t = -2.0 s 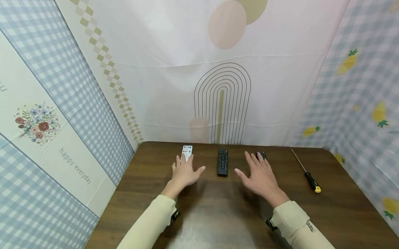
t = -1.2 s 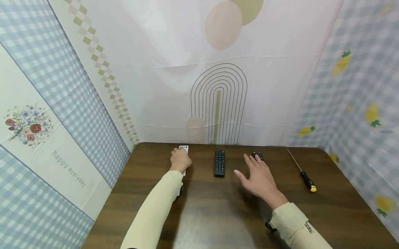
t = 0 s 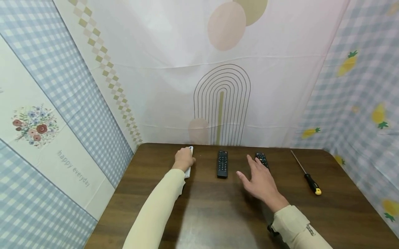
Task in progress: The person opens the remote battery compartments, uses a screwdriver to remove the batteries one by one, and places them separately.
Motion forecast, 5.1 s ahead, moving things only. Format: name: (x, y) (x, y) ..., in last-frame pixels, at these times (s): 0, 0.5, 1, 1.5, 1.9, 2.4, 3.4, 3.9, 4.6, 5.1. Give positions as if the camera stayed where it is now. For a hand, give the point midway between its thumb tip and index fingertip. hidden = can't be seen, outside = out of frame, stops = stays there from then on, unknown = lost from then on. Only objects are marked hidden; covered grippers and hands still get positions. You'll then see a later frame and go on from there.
white remote control: (188, 162) (186, 162) (191, 165) (191, 164) (190, 166) (195, 166) (205, 170) (205, 171) stops
white battery cover: hidden hidden (191, 176) (194, 175) (195, 177) (201, 177) (210, 183) (209, 185) stops
left hand: (192, 157) (191, 156) (195, 156) (192, 154) (191, 157) (196, 156) (207, 160) stops
right hand: (244, 163) (249, 161) (251, 162) (252, 163) (253, 165) (241, 169) (210, 178) (209, 176) (208, 175) (209, 173)

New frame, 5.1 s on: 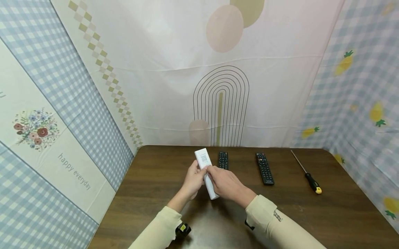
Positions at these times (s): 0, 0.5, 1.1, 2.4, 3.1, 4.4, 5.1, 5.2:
white remote control: (208, 174) (209, 175) (210, 176) (207, 175) (206, 174) (206, 173) (197, 172) (195, 171)
white battery cover: (211, 187) (213, 189) (214, 190) (211, 187) (211, 186) (217, 182) (221, 179) (222, 180)
left hand: (208, 164) (210, 165) (210, 166) (208, 165) (208, 164) (206, 164) (200, 160) (198, 160)
right hand: (210, 174) (211, 175) (212, 177) (210, 178) (210, 179) (215, 179) (221, 176) (222, 176)

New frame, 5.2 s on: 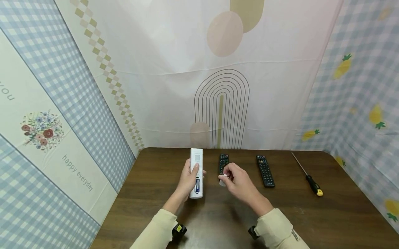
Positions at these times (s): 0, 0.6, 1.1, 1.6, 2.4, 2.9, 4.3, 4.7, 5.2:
white remote control: (196, 173) (188, 170) (186, 169) (186, 167) stops
white battery cover: (223, 181) (225, 182) (226, 182) (226, 183) (219, 180) (219, 180) (213, 182) hidden hidden
left hand: (199, 161) (190, 158) (186, 160) (187, 160) (187, 158) (186, 158) (184, 166) (185, 174) (181, 176)
right hand: (223, 177) (225, 177) (226, 177) (226, 177) (222, 178) (221, 179) (215, 181) (208, 184) (203, 185)

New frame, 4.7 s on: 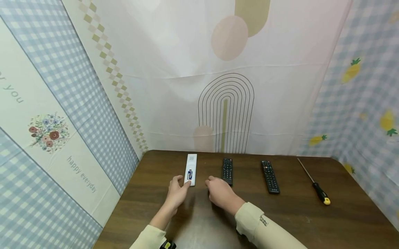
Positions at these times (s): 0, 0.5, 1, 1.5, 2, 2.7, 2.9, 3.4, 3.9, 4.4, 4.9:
left hand: (187, 178) (184, 179) (183, 180) (183, 181) (184, 181) (196, 184) (196, 184) (196, 185) (199, 188) (218, 185) (231, 172)
right hand: (211, 188) (206, 189) (205, 187) (205, 183) (204, 183) (215, 189) (223, 195) (231, 202) (233, 205) (236, 203) (238, 200)

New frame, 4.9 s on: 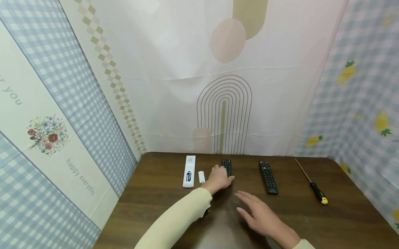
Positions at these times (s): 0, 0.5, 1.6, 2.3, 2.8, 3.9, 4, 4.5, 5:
black remote control: (226, 172) (227, 172) (225, 175) (216, 187) (219, 187) (225, 188) (225, 188) (224, 186) (224, 185)
black battery cover: hidden hidden hidden (213, 198) (219, 198) (226, 199) (226, 200) (225, 198) (225, 197)
left hand: (229, 173) (231, 171) (230, 172) (221, 184) (221, 183) (230, 184) (230, 184) (228, 182) (227, 180)
right hand: (237, 200) (237, 200) (237, 199) (237, 200) (235, 198) (227, 190) (227, 190) (225, 188) (226, 187)

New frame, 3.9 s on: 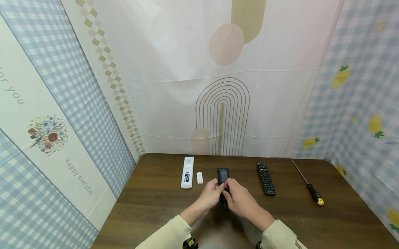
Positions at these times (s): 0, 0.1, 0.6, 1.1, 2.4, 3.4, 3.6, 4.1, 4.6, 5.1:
black remote control: (223, 188) (223, 189) (222, 187) (222, 185) (220, 186) (220, 186) (219, 185) (222, 180) (226, 176) (225, 174)
black battery cover: (224, 200) (224, 200) (223, 199) (223, 197) (222, 197) (225, 198) (227, 198) (232, 198) (235, 199) (237, 200)
left hand: (228, 184) (228, 184) (226, 183) (225, 181) (223, 182) (222, 182) (222, 181) (224, 177) (227, 173) (226, 170)
right hand: (225, 190) (225, 191) (223, 189) (224, 188) (221, 189) (223, 190) (225, 189) (230, 189) (233, 190) (235, 192)

